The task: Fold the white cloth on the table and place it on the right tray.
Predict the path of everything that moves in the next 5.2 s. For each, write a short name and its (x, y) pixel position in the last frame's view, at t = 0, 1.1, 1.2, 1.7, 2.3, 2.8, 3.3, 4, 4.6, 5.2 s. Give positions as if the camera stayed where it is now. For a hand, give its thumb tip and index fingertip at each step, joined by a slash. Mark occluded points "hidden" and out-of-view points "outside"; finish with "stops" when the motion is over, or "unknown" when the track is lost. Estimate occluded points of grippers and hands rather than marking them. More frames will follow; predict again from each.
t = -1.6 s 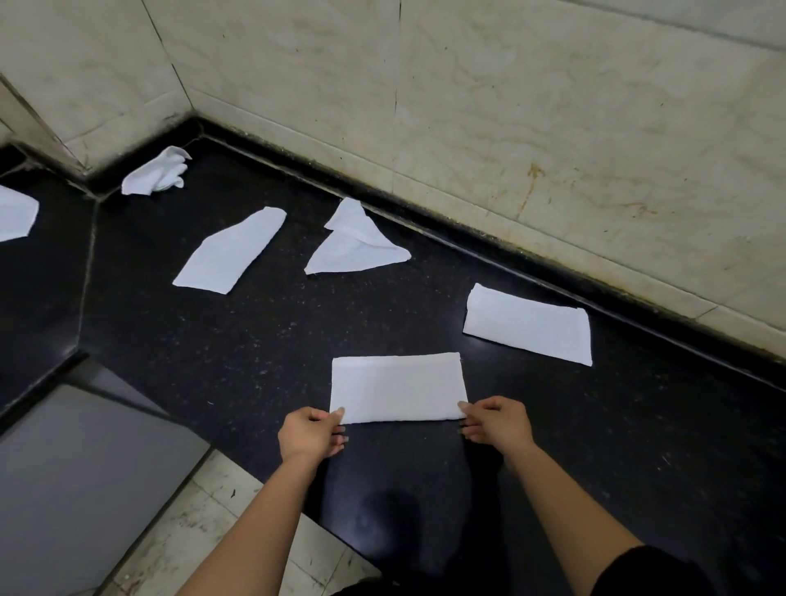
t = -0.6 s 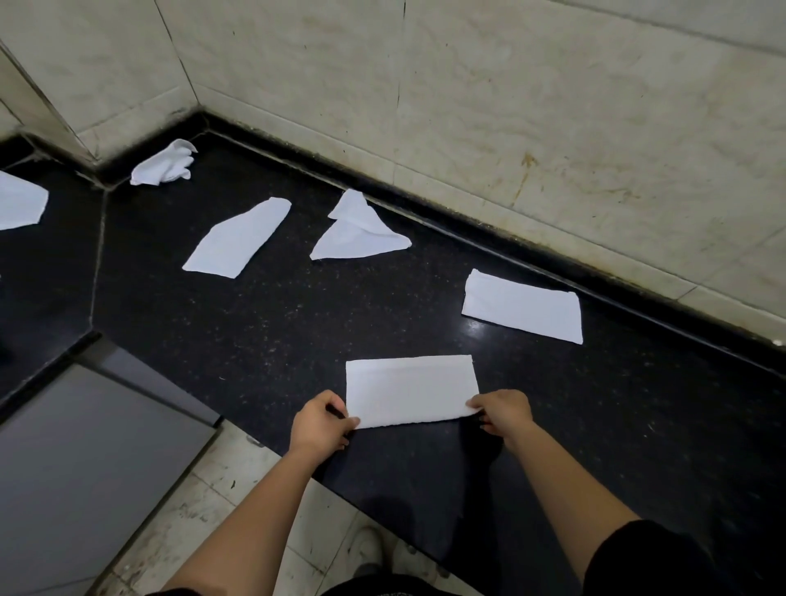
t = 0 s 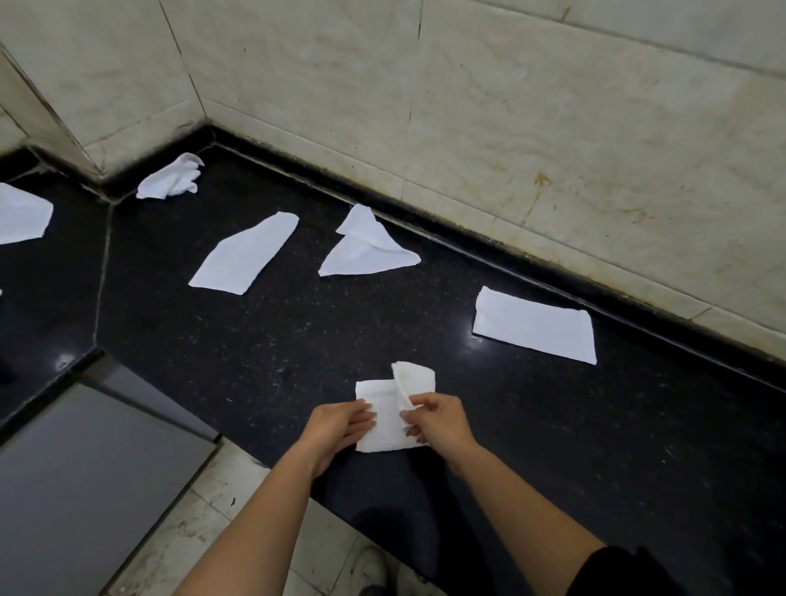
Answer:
white cloth: (393, 407) (389, 418) (389, 417) (390, 417) (387, 407) (490, 383) outside outside outside outside
left hand: (366, 400)/(372, 409) (361, 418)/(356, 397) (358, 418)/(355, 394) (364, 425)/(364, 389) (361, 418)/(363, 426) (493, 403)/(496, 400) outside outside outside outside
right hand: (404, 416)/(405, 405) (411, 404)/(401, 386) (410, 401)/(404, 379) (414, 417)/(424, 419) (409, 401)/(400, 391) (552, 397)/(550, 391) outside outside outside outside

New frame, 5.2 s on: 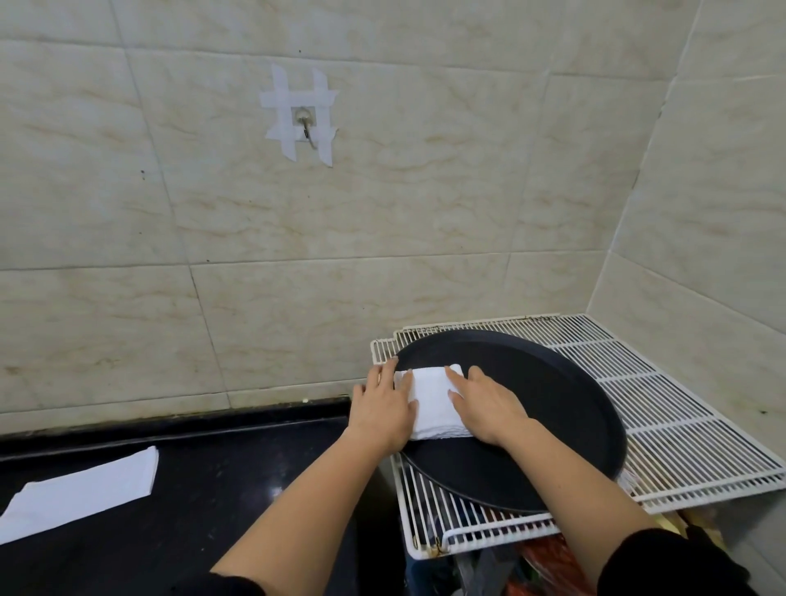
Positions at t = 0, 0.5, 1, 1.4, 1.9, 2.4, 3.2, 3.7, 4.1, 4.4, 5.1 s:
white cloth: (434, 398) (434, 396) (454, 380) (454, 380) hidden hidden hidden hidden hidden hidden hidden
white cloth: (80, 494) (80, 494) (80, 494) (80, 494) (80, 494) (78, 494) outside outside outside outside outside
left hand: (413, 395)/(405, 366) (402, 380)/(394, 352) (229, 425)/(225, 418) outside/(10, 507) outside (3, 520)/(0, 524) outside outside outside outside outside
right hand: (451, 385)/(448, 361) (445, 371)/(445, 348) (276, 418)/(284, 402) (82, 508)/(100, 481) (17, 530)/(52, 512) (134, 481)/(167, 465) (28, 490)/(30, 505) outside outside outside outside

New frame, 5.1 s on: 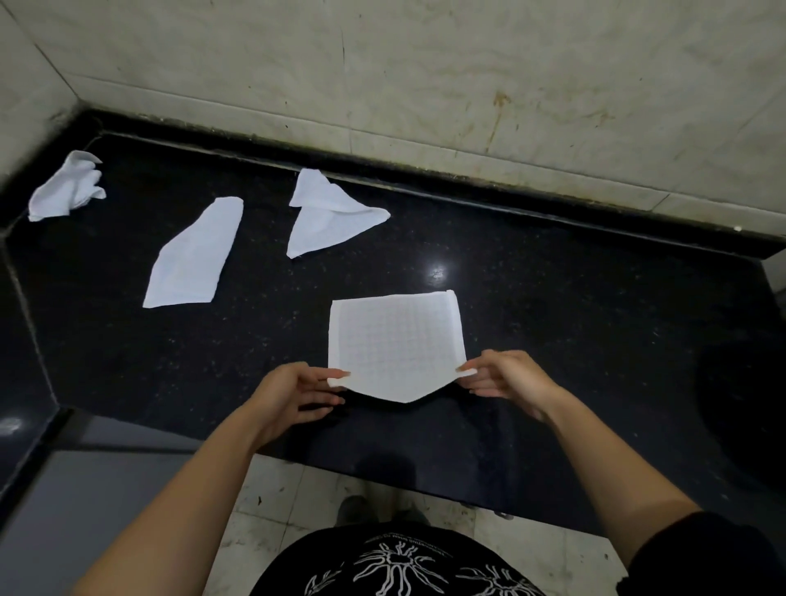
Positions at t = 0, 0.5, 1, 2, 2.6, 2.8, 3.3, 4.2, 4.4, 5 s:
white cloth: (398, 345) (398, 332) (395, 327) (394, 320) (396, 326) (395, 325) (378, 324) (359, 327) stops
left hand: (320, 380)/(348, 377) (339, 335)/(340, 351) (331, 307)/(328, 326) (336, 320)/(313, 324) (340, 341)/(323, 352) (340, 342)/(324, 338) (336, 340)/(340, 333) (337, 324)/(337, 334) (335, 327)/(328, 331) (332, 319)/(319, 325)
right hand: (473, 364)/(458, 369) (461, 328)/(463, 335) (454, 298)/(456, 308) (451, 299)/(463, 311) (450, 335)/(467, 345) (453, 340)/(462, 339) (409, 311)/(416, 306) (372, 327)/(367, 319) (379, 326)/(377, 309) (376, 328)/(394, 314)

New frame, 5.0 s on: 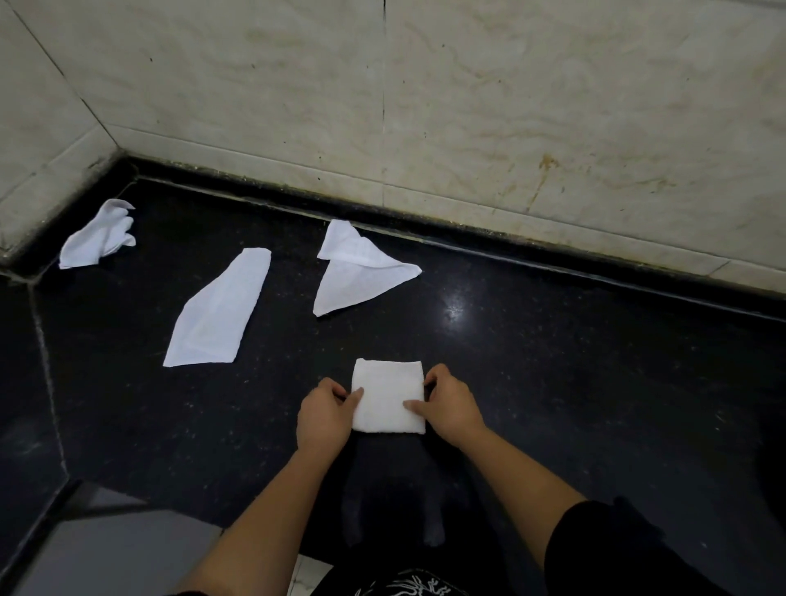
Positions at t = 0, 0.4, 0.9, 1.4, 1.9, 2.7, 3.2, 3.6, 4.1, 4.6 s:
white cloth: (388, 397) (386, 396) (413, 388) (671, 434) outside outside outside outside outside outside
left hand: (360, 389)/(345, 395) (366, 404)/(347, 409) (389, 374)/(402, 422) (634, 420)/(621, 416) outside outside outside outside outside outside
right hand: (406, 402)/(426, 385) (406, 394)/(421, 404) (432, 376)/(428, 368) (706, 454)/(686, 445) outside outside outside outside outside outside

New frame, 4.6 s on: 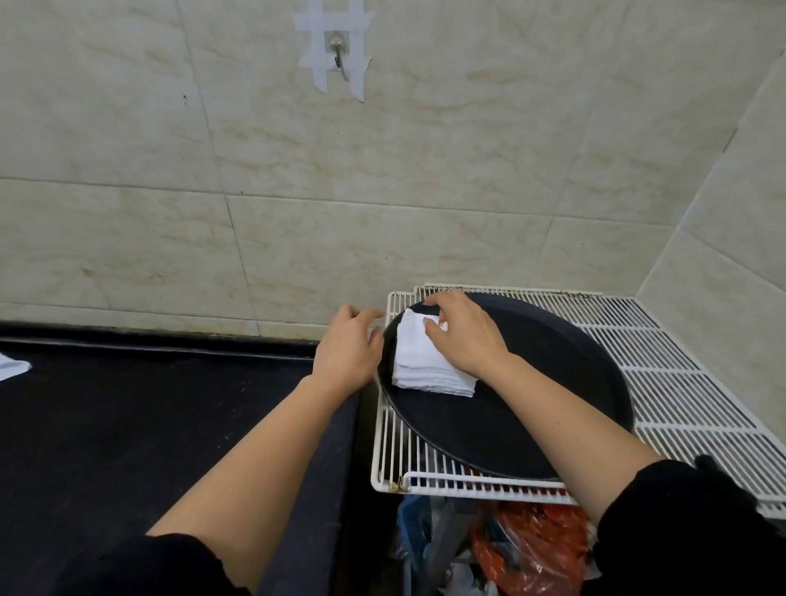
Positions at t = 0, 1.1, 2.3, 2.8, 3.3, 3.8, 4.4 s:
white cloth: (11, 366) (11, 366) (11, 366) outside outside outside outside
left hand: (377, 324)/(382, 305) outside outside outside outside outside outside
right hand: (428, 315)/(425, 297) outside outside outside outside outside outside

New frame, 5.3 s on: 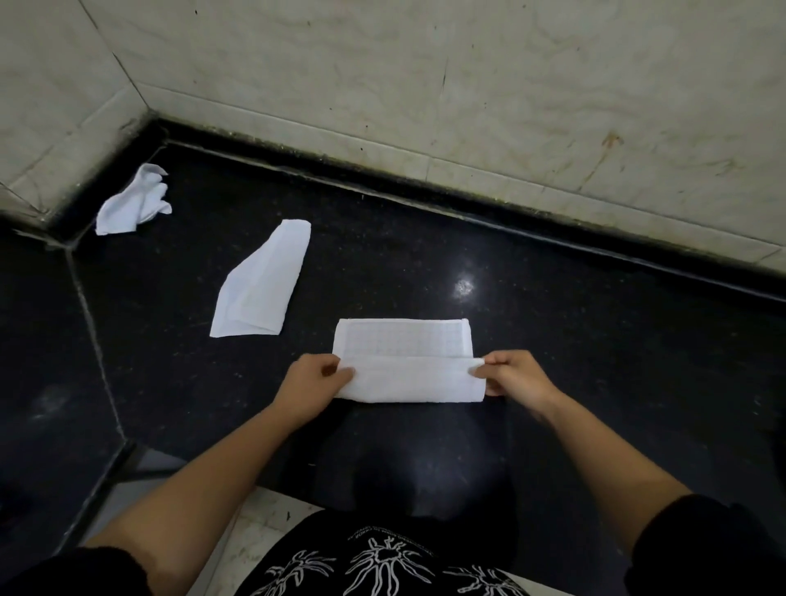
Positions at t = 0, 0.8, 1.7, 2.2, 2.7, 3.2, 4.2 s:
white cloth: (407, 362) (404, 350) (404, 350) (394, 349) (367, 342) (365, 347) (367, 350)
left hand: (351, 369)/(335, 389) (347, 322)/(340, 337) (355, 352)/(336, 352) (348, 357)/(354, 351) (328, 332)/(344, 346) (342, 346)/(341, 340) (342, 354)/(328, 351)
right hand: (472, 372)/(474, 377) (466, 321)/(466, 334) (457, 357)/(473, 360) (432, 347)/(447, 346) (350, 353)/(358, 348) (387, 352)/(374, 345) (383, 344)/(393, 353)

